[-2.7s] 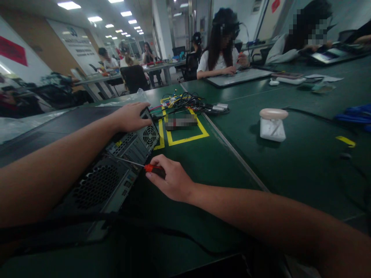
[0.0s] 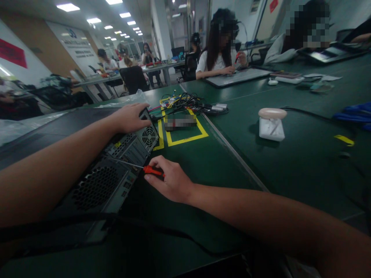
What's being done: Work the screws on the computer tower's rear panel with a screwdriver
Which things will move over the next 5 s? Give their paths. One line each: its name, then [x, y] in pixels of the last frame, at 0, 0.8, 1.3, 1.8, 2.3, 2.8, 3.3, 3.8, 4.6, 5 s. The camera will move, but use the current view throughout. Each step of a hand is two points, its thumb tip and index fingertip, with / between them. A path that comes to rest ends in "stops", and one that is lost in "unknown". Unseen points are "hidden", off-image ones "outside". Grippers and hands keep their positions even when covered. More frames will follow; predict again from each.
left hand: [150, 121]/[150, 105] [150, 121]/[149, 105] [151, 121]/[150, 105] [150, 121]/[149, 105] [150, 122]/[150, 105] [150, 122]/[150, 105] [150, 121]/[148, 105] [151, 122]/[149, 104] [152, 115]/[152, 114] [151, 114]/[152, 112]

